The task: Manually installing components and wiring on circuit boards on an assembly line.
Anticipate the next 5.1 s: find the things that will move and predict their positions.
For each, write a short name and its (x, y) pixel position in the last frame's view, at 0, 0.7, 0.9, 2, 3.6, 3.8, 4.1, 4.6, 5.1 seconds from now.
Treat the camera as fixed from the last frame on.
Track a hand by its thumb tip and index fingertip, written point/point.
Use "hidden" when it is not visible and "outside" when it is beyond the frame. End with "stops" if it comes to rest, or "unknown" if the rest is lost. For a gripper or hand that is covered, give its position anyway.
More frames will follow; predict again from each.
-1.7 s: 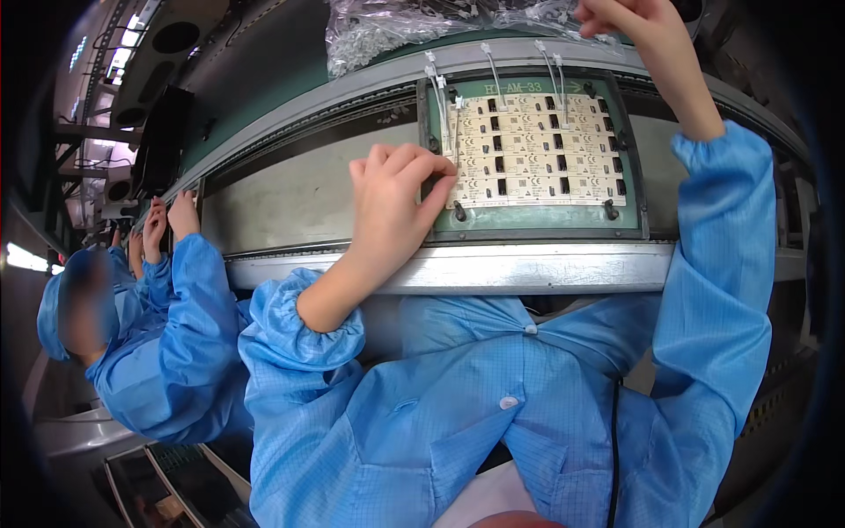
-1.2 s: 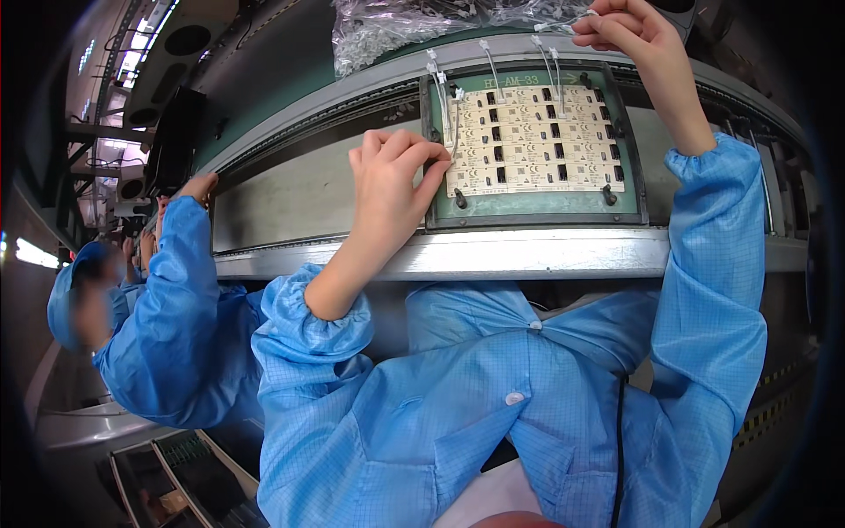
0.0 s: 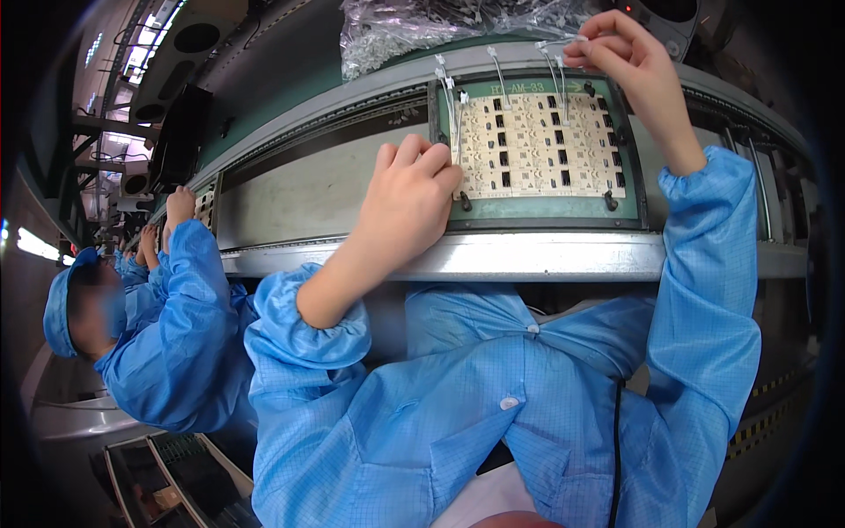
gray wire with white connectors: (459, 129) (420, 113) stops
gray wire with white connectors: (565, 41) (532, 46) (515, 46) (467, 74) (467, 81) stops
gray wire with white connectors: hidden hidden hidden hidden (408, 148) (425, 146) (428, 142) (421, 145) (421, 145)
gray wire with white connectors: hidden hidden hidden hidden hidden hidden hidden (571, 29) (572, 69)
left hand: (445, 188)/(450, 181) (436, 3)/outside outside (424, 173)/(421, 169) (421, 189)/(423, 185) (425, 186)/(426, 183) (419, 192)/(430, 180) outside outside
right hand: (591, 45)/(584, 36) (551, 90)/(550, 86) (543, 94)/(542, 87) (515, 117)/(510, 110) outside outside outside (608, 62)/(594, 48) (607, 107)/(601, 93)

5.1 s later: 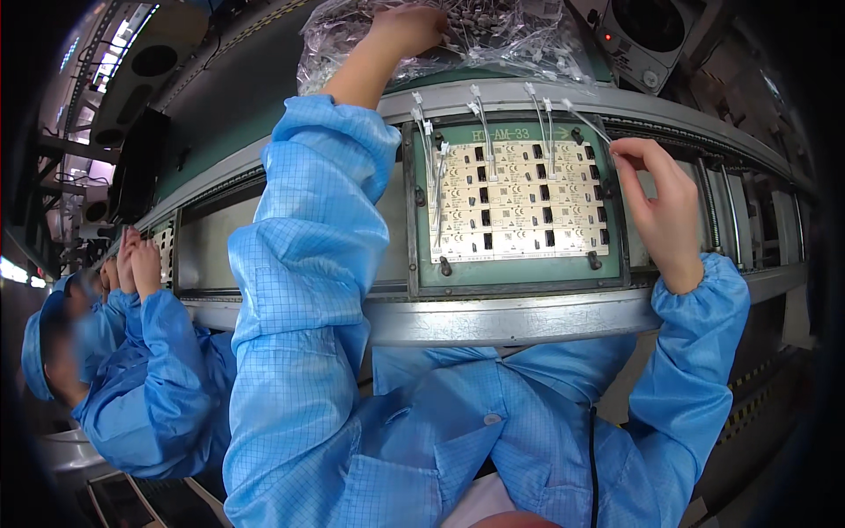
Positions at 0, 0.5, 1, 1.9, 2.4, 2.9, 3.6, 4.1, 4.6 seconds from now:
green carrier tray with circuit board panel: (516, 201) (516, 201) (516, 201) (511, 204) (513, 194) (536, 203) stops
gray wire with white connectors: (590, 124) (572, 134) (549, 141) (541, 158) (551, 158) stops
gray wire with white connectors: hidden hidden hidden hidden (384, 97) (504, 138) (496, 163) stops
gray wire with white connectors: hidden hidden hidden hidden hidden hidden hidden (581, 162) (577, 205)
left hand: (431, 29)/(433, 24) (418, 34)/(418, 26) (408, 42)/(405, 41) (377, 8)/(382, 3) (372, 141)/(379, 129) (474, 196)/(486, 187) (479, 217)/(481, 212) (485, 201)/(485, 195) (484, 200)/(486, 193)
right hand: (622, 161)/(617, 147) (604, 166)/(599, 151) (566, 192)/(563, 186) (570, 210)/(561, 198) (596, 192)/(606, 180) (515, 18)/(497, 9) outside (557, 133)/(558, 107) (578, 214)/(575, 200)

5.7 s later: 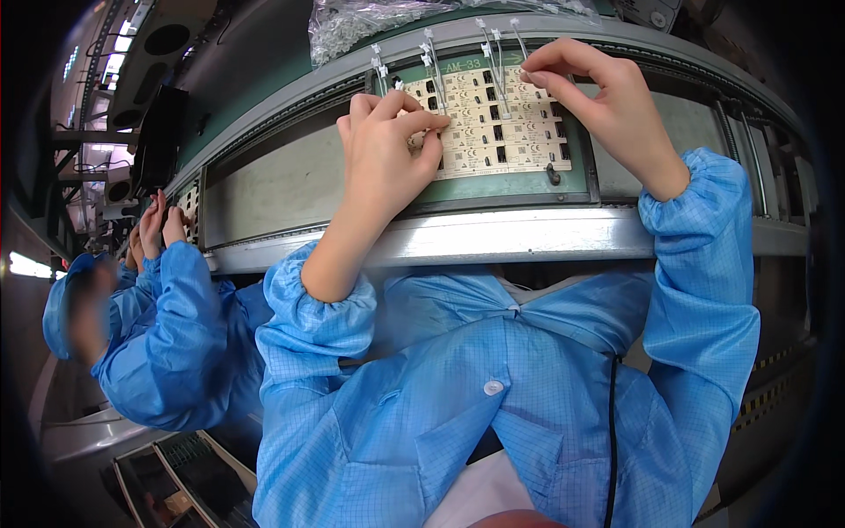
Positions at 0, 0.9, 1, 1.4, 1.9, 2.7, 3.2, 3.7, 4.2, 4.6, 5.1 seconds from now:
gray wire with white connectors: (522, 49) (509, 52) (509, 51) (511, 54) (508, 67) (519, 75) (517, 98) (522, 95) (517, 100) stops
gray wire with white connectors: hidden hidden hidden hidden hidden hidden hidden hidden outside (453, 94) (455, 108)
left hand: (433, 134)/(438, 129) (435, 131)/(443, 124) (432, 132)/(442, 123) (433, 124)/(437, 119) (434, 153)/(444, 135) (462, 4)/outside outside outside (398, 12)/outside (459, 132)/(452, 126) (453, 155)/(451, 153)
right hand: (539, 78)/(530, 67) (533, 85)/(523, 72) (530, 85)/(521, 68) (524, 79)/(514, 63) (528, 98)/(523, 86) (541, 111)/(539, 104) (532, 139)/(536, 136) (541, 136)/(544, 134) (514, 10)/(509, 6) outside outside

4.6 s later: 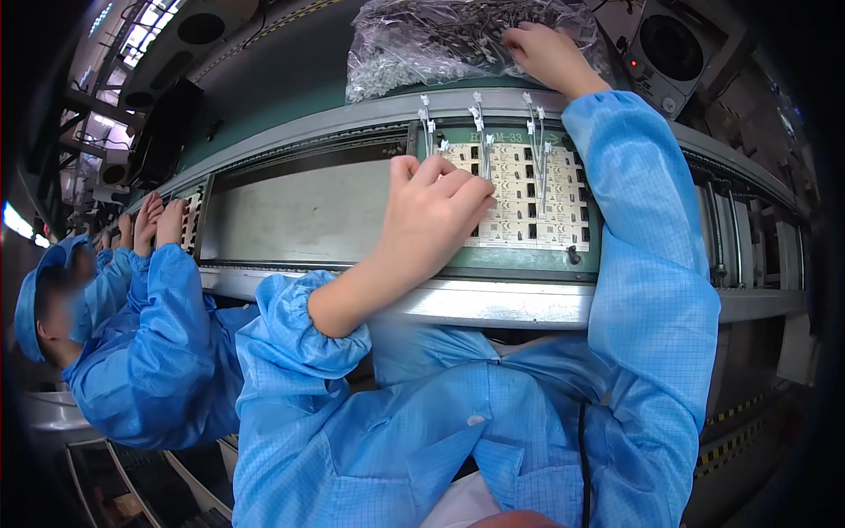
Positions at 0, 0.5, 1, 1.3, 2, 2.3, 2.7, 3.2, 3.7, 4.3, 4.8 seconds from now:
gray wire with white connectors: (487, 165) (484, 178) (473, 183) (470, 174) (469, 172) (476, 173) stops
gray wire with white connectors: hidden hidden hidden hidden hidden hidden (608, 146) (536, 186) (538, 194) stops
left hand: (486, 202)/(483, 196) (474, 221)/(473, 220) (467, 222)/(470, 218) (470, 220)/(471, 217) (453, 221)/(460, 214) (468, 226)/(473, 220) (464, 239)/(471, 219) (473, 53)/(469, 48) (455, 2)/(459, 9) (472, 221)/(474, 215) (466, 229)/(471, 225)
right hand: (518, 48)/(511, 43) (490, 53)/(490, 46) (541, 21)/(539, 21) (514, 33)/(507, 27) outside (597, 22)/(585, 22) (632, 176)/(624, 161) (550, 225)/(554, 219) (550, 232)/(548, 230) (571, 210)/(552, 205) (585, 200)/(571, 195)

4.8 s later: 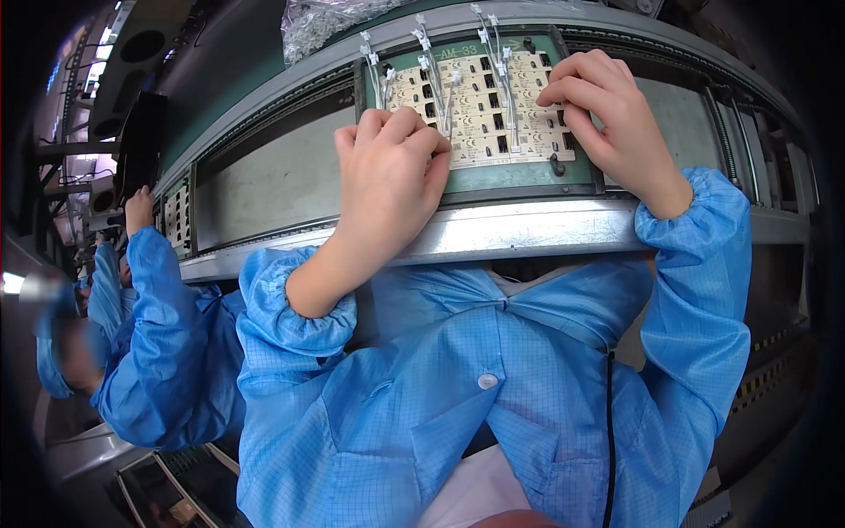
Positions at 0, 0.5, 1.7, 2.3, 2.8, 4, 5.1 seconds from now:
left hand: (437, 156)/(441, 151) (446, 166)/(438, 164) (492, 42)/(491, 29) (493, 37)/(491, 30) (497, 30)/(508, 23) (448, 14)/(458, 5) (472, 29)/(470, 19)
right hand: (572, 103)/(552, 99) (577, 84)/(556, 79) (522, 24)/(518, 18) (543, 33)/(534, 27) (552, 28)/(521, 20) (488, 35)/(510, 27) (495, 31)/(504, 33)

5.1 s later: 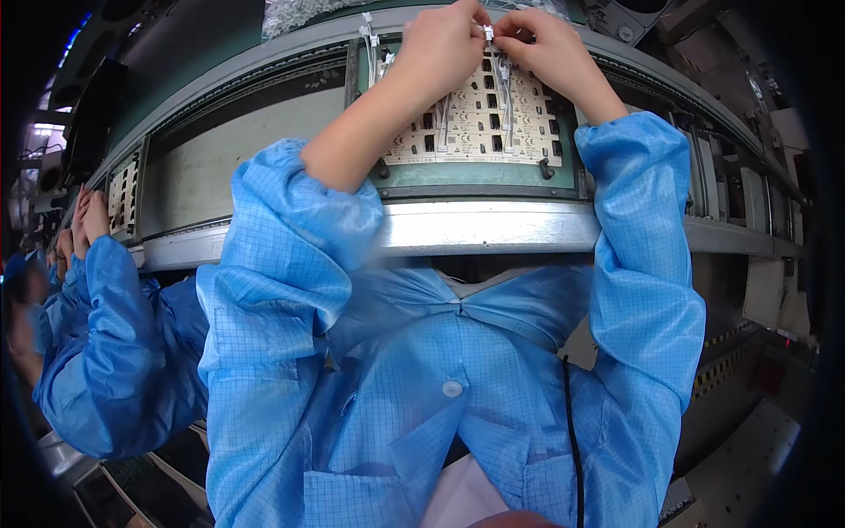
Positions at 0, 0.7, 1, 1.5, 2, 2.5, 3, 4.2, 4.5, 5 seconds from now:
left hand: (473, 34)/(472, 24) (376, 27)/(363, 17) (393, 23)/(398, 8) (387, 28)/(399, 28) (375, 48)/(395, 40) (378, 48)/(387, 36) (377, 51)/(381, 47) (372, 40)/(393, 34) (341, 19)/(364, 3) (327, 19)/(345, 4)
right hand: (500, 40)/(506, 44) (509, 23)/(498, 23) (496, 18)/(484, 16) (432, 23)/(427, 22) (424, 32)/(419, 30) (424, 38)/(411, 39) (436, 33)/(416, 34) outside (365, 94)/(369, 34) (351, 194)/(336, 123)

